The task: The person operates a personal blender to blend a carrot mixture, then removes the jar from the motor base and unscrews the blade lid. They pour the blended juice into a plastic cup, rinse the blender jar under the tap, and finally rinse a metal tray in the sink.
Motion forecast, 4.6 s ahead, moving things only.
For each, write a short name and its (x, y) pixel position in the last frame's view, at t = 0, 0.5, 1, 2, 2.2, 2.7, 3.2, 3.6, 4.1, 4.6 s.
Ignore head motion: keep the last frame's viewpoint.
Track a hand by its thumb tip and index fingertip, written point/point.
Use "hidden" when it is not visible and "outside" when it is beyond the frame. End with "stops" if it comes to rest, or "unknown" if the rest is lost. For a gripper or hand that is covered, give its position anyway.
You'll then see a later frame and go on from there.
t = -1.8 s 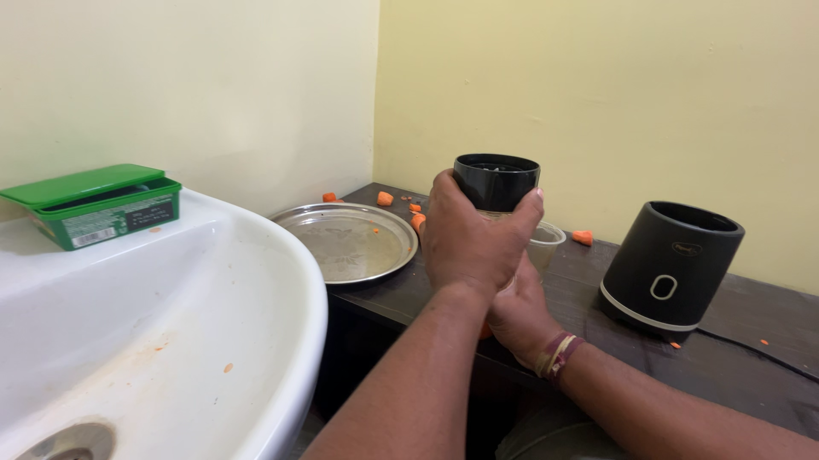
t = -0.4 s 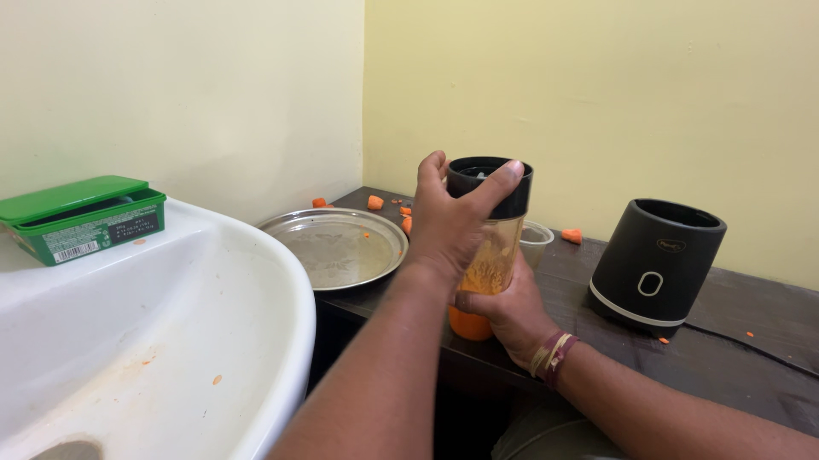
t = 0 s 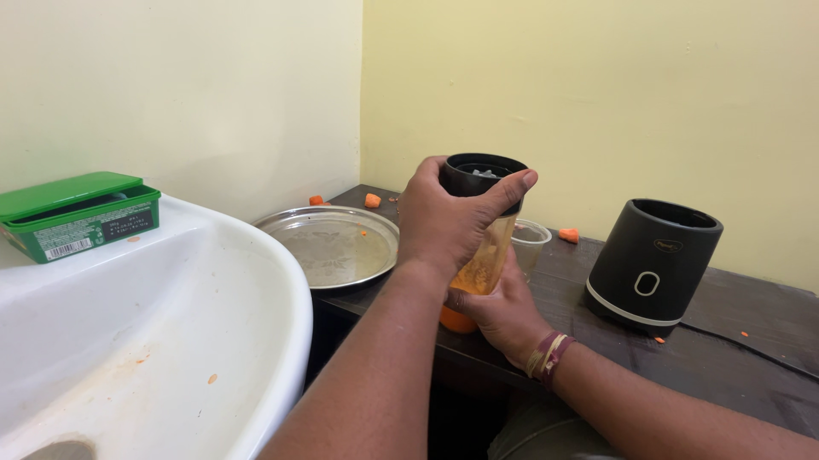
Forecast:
clear blender jar: (479, 258) (474, 256) (464, 256) (473, 256) (474, 256) (462, 264) (470, 260) stops
black blade lid: (484, 180) (483, 175) (461, 174) (473, 176) (473, 176) (454, 173) (467, 175) (457, 175) stops
left hand: (537, 179)/(472, 179) (509, 193)/(455, 160) (500, 191)/(432, 171) (491, 174)/(430, 157) (492, 190)/(438, 160) (496, 184)/(413, 168) (490, 196)/(444, 168) (506, 193)/(413, 164) (491, 201)/(425, 168) (491, 196)/(406, 161)
right hand: (440, 290)/(471, 222) (458, 297)/(464, 228) (438, 298)/(456, 238) (453, 289)/(464, 234) (457, 293)/(462, 239) (444, 289)/(460, 232) (452, 287)/(456, 241) (448, 289)/(457, 240) (449, 288)/(467, 231) (448, 285)/(464, 234)

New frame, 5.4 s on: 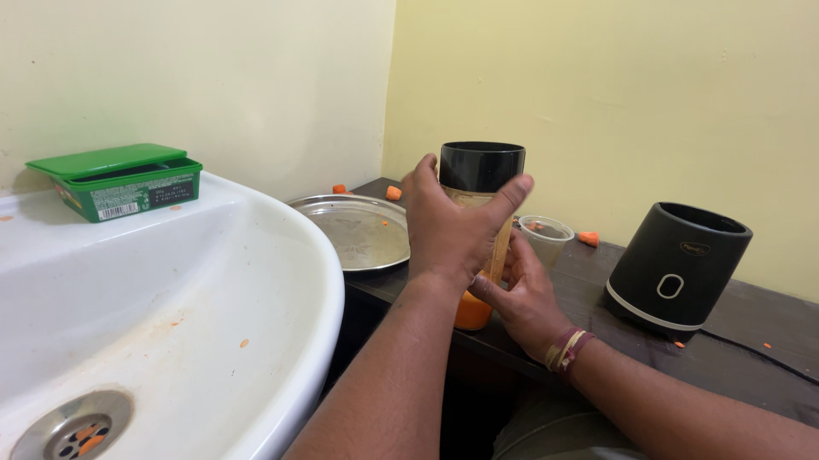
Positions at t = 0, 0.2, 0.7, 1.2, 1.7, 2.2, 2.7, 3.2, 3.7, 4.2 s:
black blade lid: (481, 166) (484, 167) (477, 166) (486, 169) (490, 167) (498, 174) (493, 168) stops
left hand: (526, 181)/(427, 159) (513, 182)/(455, 162) (519, 187)/(447, 173) (513, 186)/(460, 164) (522, 192)/(452, 163) (518, 208)/(465, 160) (514, 203)/(454, 159) (514, 198)/(467, 162) (523, 190)/(438, 149) (516, 196)/(461, 159)

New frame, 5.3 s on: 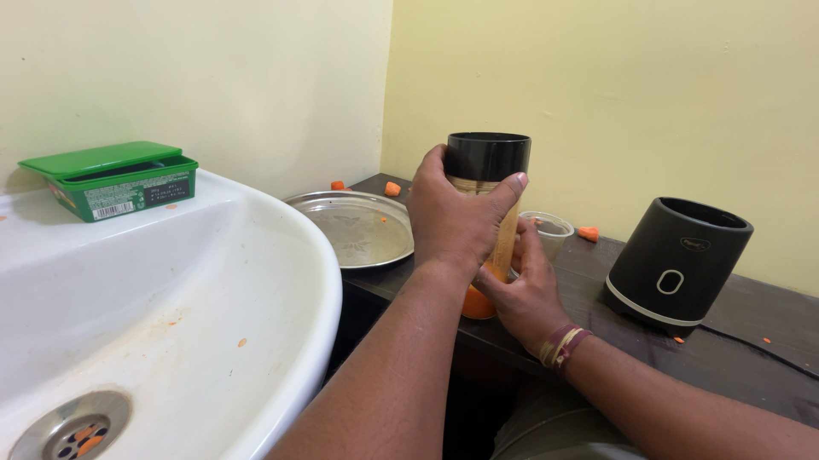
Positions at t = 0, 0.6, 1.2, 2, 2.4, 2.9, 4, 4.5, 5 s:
clear blender jar: (488, 243) (491, 240) (492, 239) (502, 235) (503, 234) (499, 233) (487, 235) (484, 200) (490, 187)
black blade lid: (488, 156) (434, 139) (410, 170) (432, 239) (437, 259) (437, 260) (433, 276) stops
left hand: (520, 180)/(470, 161) (466, 147)/(400, 143) (436, 170)/(370, 169) (454, 256)/(398, 208) (456, 283)/(413, 227) (452, 276)/(425, 213) (525, 252)/(465, 189) (517, 218)/(448, 151) (513, 211)/(458, 142)
right hand: (466, 266)/(492, 221) (470, 262)/(503, 221) (472, 262)/(508, 219) (483, 253)/(518, 216) (485, 251)/(517, 216) (478, 253)/(518, 216) (528, 237)/(491, 226) (598, 202)/(609, 186) (532, 249)/(580, 222)

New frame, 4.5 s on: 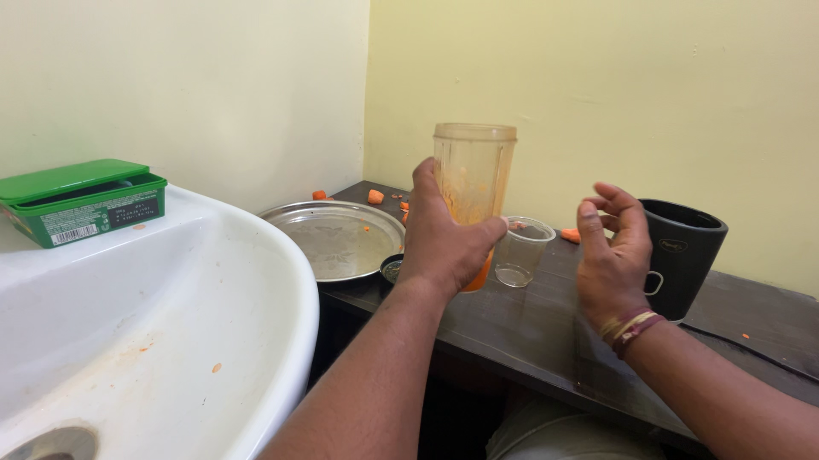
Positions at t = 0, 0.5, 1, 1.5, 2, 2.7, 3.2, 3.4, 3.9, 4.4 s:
clear blender jar: (470, 206) (475, 192) (462, 190) (457, 189) (437, 196) (437, 197) (437, 195) stops
clear plastic cup: (521, 252) (521, 252) (525, 248) (513, 256) (508, 263) (504, 266) stops
left hand: (503, 223)/(431, 156) (499, 216)/(441, 147) (480, 225)/(437, 144) (449, 235)/(448, 151) (431, 228)/(462, 160) (430, 220)/(470, 161) (430, 221)/(470, 161) (430, 220)/(471, 159) (430, 215)/(472, 156) (431, 209)/(477, 165)
right hand: (585, 204)/(595, 187) (520, 252)/(568, 223) (517, 246)/(546, 225) (509, 248)/(514, 224) (504, 255)/(510, 227) (498, 261)/(501, 233) stops

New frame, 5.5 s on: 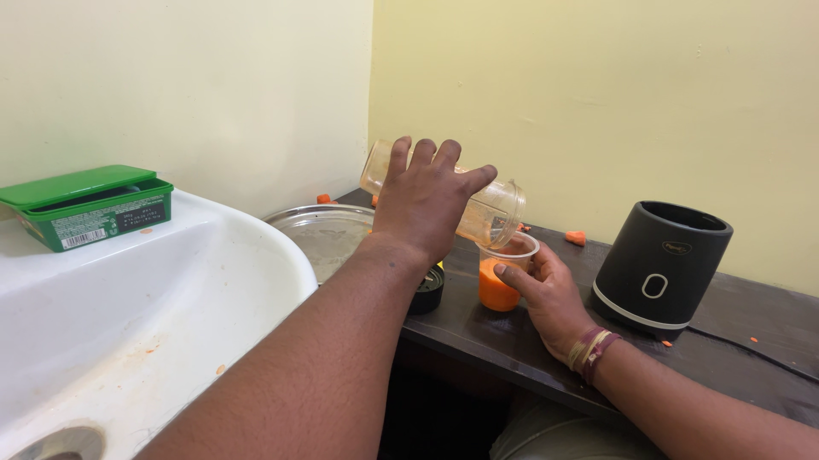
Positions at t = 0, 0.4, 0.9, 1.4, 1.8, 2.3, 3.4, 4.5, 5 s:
clear blender jar: (444, 194) (432, 206) (454, 171) (505, 226) (507, 231) (505, 228) (391, 140) (124, 341) (113, 340)
clear plastic cup: (504, 271) (511, 267) (522, 257) (553, 254) (555, 256) (598, 344) stops
left hand: (434, 206)/(488, 174) (424, 224)/(463, 169) (485, 195)/(424, 142) (536, 247)/(484, 202) (537, 256)/(482, 211) (532, 253)/(486, 212) (401, 157)/(356, 128) outside outside
right hand: (500, 266)/(501, 239) (505, 263)/(506, 235) (514, 253)/(524, 229) (539, 248)/(557, 228) (540, 255)/(564, 229) (571, 233)/(608, 197) (393, 148)/(411, 113) (43, 370)/(137, 259) (12, 400)/(115, 247)

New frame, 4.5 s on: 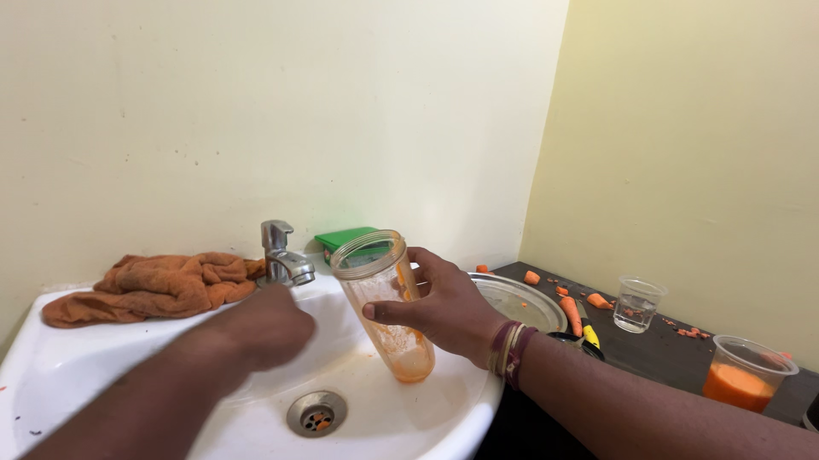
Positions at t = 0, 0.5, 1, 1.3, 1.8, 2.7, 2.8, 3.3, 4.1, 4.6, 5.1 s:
clear blender jar: (386, 307) (379, 305) (374, 310) (373, 308) (372, 308) (361, 326) (358, 324) (354, 330) (356, 331) (361, 328) (351, 331)
left hand: (302, 326)/(295, 324) (281, 229)/(272, 234) (298, 228)/(268, 251) (306, 217)/(263, 240) (275, 230)/(268, 256) (336, 299)/(319, 313) (337, 306)/(318, 318) (344, 320)/(325, 328) (353, 316)/(327, 344) (360, 314)/(334, 337) (345, 322)/(324, 330)
right hand: (366, 309)/(387, 262) (349, 322)/(376, 254) (343, 328)/(363, 264) (344, 321)/(365, 266) (354, 302)/(372, 268) (353, 357)/(356, 291) (359, 349)/(367, 288) (359, 362)/(352, 307) (360, 363)/(354, 306) (378, 344)/(368, 289) (374, 358)/(363, 286)

